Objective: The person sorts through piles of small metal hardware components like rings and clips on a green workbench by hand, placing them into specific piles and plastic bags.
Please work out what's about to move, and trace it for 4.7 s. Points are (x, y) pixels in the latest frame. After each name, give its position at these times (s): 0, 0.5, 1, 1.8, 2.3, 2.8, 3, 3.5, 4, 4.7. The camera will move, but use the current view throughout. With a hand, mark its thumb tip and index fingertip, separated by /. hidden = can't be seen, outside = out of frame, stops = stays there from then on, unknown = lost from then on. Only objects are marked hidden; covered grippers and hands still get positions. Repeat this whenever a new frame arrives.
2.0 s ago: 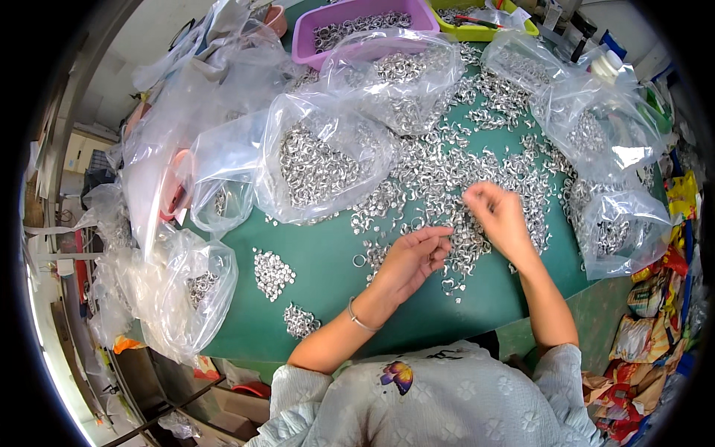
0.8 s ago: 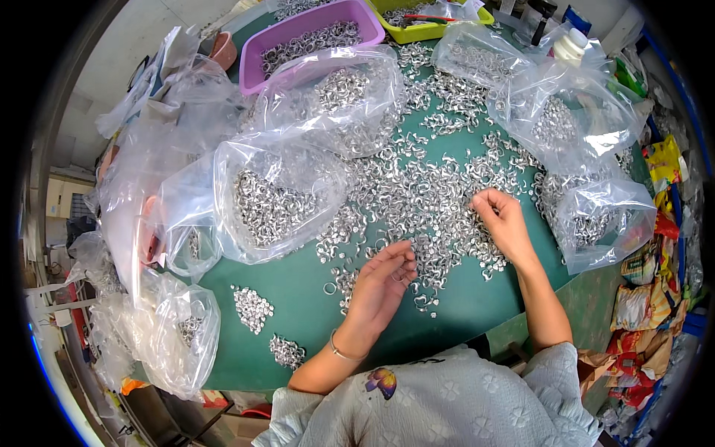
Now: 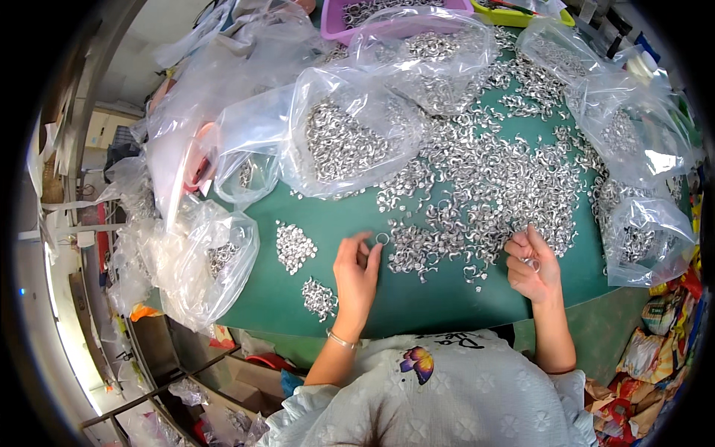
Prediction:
handful of silver rings: (530, 264) (486, 282) (492, 280) hidden hidden hidden (651, 299) (546, 264) (537, 260) (516, 272)
silver ring: (382, 238) (415, 249) (469, 268) (674, 260) (671, 214) hidden hidden hidden hidden hidden
few silver rings: hidden hidden hidden hidden hidden (500, 241) (518, 249) (499, 252) (464, 251) hidden
left hand: (382, 247)/(375, 237) (418, 255)/(418, 241) (464, 269)/(469, 250) (449, 278)/(469, 241) (437, 254)/(443, 228) (493, 224)/(513, 223) (504, 228)/(529, 225) (490, 237)/(511, 231) (452, 236)/(473, 222) (392, 269)/(397, 249)
right hand: (530, 224)/(514, 235) (470, 256)/(457, 260) (473, 272)/(476, 268) (673, 257)/(669, 256) (670, 214)/(668, 217) unknown

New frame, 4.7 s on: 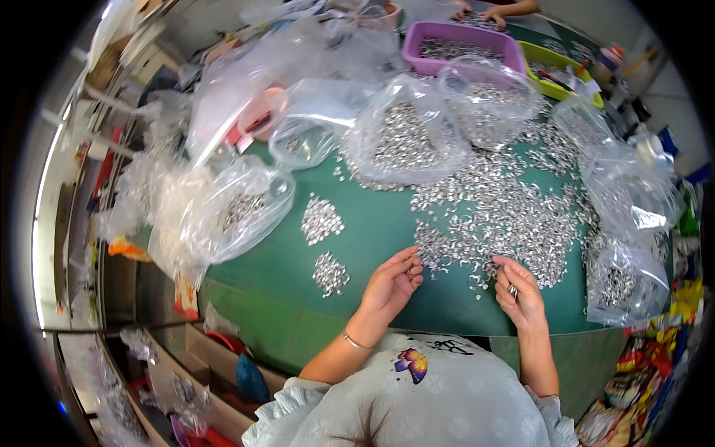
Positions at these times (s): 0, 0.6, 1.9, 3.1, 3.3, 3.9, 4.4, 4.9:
few silver rings: hidden hidden (461, 260) (468, 285) (466, 283) (462, 281) hidden hidden
left hand: (408, 263)/(416, 247) (426, 251)/(435, 239) (460, 262)/(473, 241) (478, 268)/(491, 270) (474, 269)/(487, 267) (474, 266)/(486, 267) (473, 253)/(485, 257) (468, 260)/(480, 259)
right hand: (507, 266)/(494, 262) (498, 221)/(501, 216) (517, 281)/(504, 257) (503, 239)/(508, 236) (515, 238)/(516, 238) (525, 244)/(526, 247) (540, 57)/(536, 56) (503, 260)/(509, 246)

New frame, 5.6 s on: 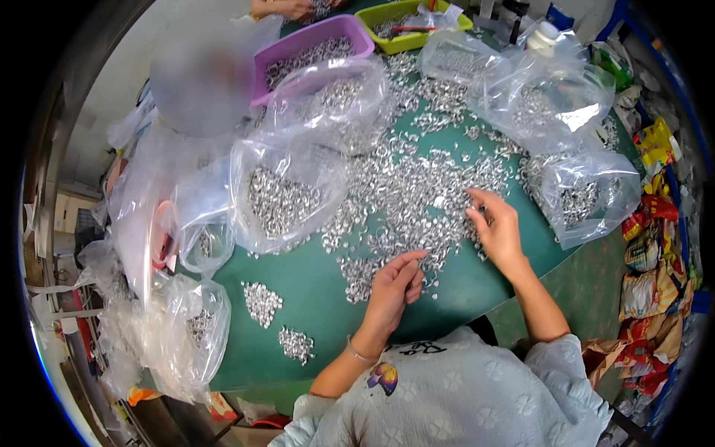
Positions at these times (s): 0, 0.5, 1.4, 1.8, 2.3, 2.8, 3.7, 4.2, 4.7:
handful of silver rings: hidden hidden hidden hidden hidden (503, 219) (322, 269) (196, 331) (196, 331)
few silver rings: hidden hidden hidden hidden (417, 249) (424, 247) (380, 295) (333, 309) (369, 295)
left hand: (415, 262)/(425, 253) (428, 224)/(432, 228) (426, 222)/(426, 213) (465, 231)/(467, 213) (412, 240)/(420, 220) (422, 253)/(427, 213) (370, 281)/(374, 269) (317, 303)/(323, 281) (349, 292)/(364, 264)
right hand: (470, 210)/(469, 199) (447, 230)/(446, 224) (458, 218)/(455, 209) (557, 231)/(561, 224) (628, 155)/(623, 155) (505, 188)/(490, 183) (322, 250)/(317, 257) (230, 306)/(226, 303) (375, 303)/(364, 289)

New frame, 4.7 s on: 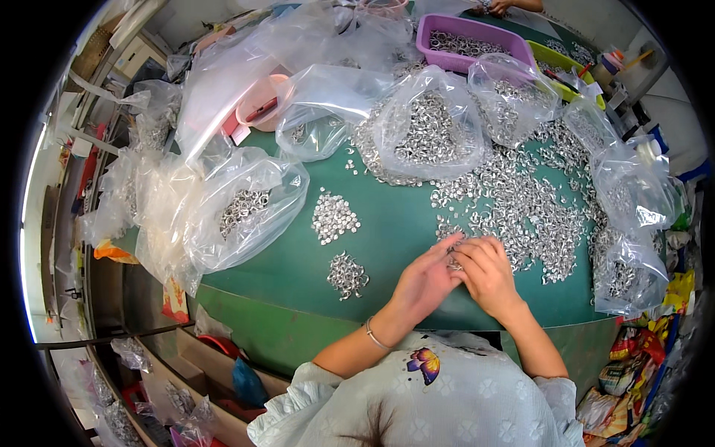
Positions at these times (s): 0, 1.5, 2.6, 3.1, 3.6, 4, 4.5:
small clear bag of metal clips: (512, 98) (512, 98) (496, 94) (529, 84) (539, 91) stops
heap of small silver clips: (520, 210) (520, 210) (520, 210) (520, 210) (520, 210) (505, 224) (508, 231)
left hand: (442, 249)/(461, 234) (493, 253)/(493, 227) (446, 146)/(464, 110) (430, 137)/(448, 116) (496, 164)/(505, 146) (486, 179)/(486, 159) (464, 243)/(466, 207)
right hand: (454, 273)/(455, 254) (575, 149)/(571, 145) (514, 96)/(515, 95) (560, 76)/(560, 76) (556, 122)/(573, 119) (478, 213)/(497, 180) (505, 259)/(522, 226)

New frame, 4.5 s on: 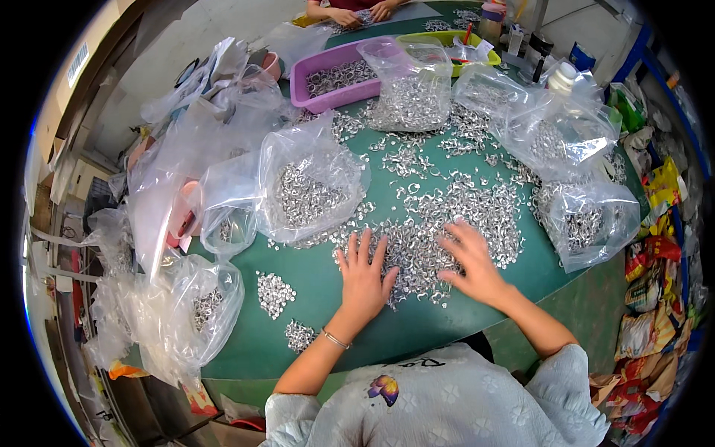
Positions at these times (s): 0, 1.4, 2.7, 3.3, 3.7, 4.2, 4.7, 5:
large open clear bag of metal clips: (311, 184) (311, 184) (251, 134) (294, 160) stops
flat clear bag with a few metal parts: (487, 92) (491, 71) (503, 69) stops
heap of small silver clips: (430, 244) (431, 235) (401, 255) (399, 248) (400, 248) (404, 216) (401, 205) (395, 207)
left hand: (396, 270)/(384, 238) (407, 274)/(392, 243) (202, 140)/(197, 137) (259, 186)/(219, 184) (361, 251)/(341, 229) (401, 266)/(395, 239) (381, 265)/(381, 241) (384, 307)/(382, 286)
right hand: (441, 269)/(443, 232) (494, 65)/(484, 45) (279, 116)/(276, 113) (350, 226)/(340, 202) (405, 292)/(389, 256) (440, 225)/(420, 203) (417, 298)/(405, 272) (451, 283)/(446, 266)

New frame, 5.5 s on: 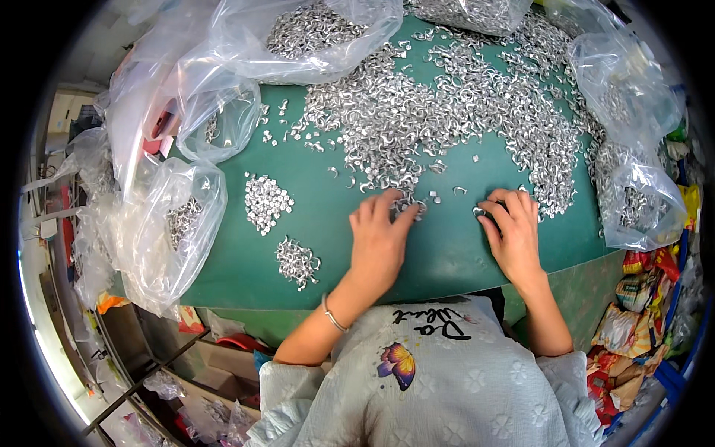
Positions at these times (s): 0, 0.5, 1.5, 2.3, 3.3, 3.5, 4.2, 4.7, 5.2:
silver ring: hidden hidden hidden (343, 180) (327, 178) (327, 178) (330, 190) hidden hidden
left hand: (405, 226)/(414, 208) (381, 211)/(377, 190) (378, 213)/(374, 183) (351, 191)/(349, 165) (374, 218)/(371, 194) (388, 224)/(384, 200) (366, 246)/(369, 225) (378, 247)/(382, 230) (383, 238)/(388, 222)
right hand: (484, 218)/(485, 201) (447, 237)/(444, 219) (426, 227)/(411, 202) (412, 214)/(400, 195) (452, 197)/(453, 188) (465, 184)/(464, 175) (341, 195)/(337, 186) (260, 228)/(252, 213) (442, 217)/(433, 191)

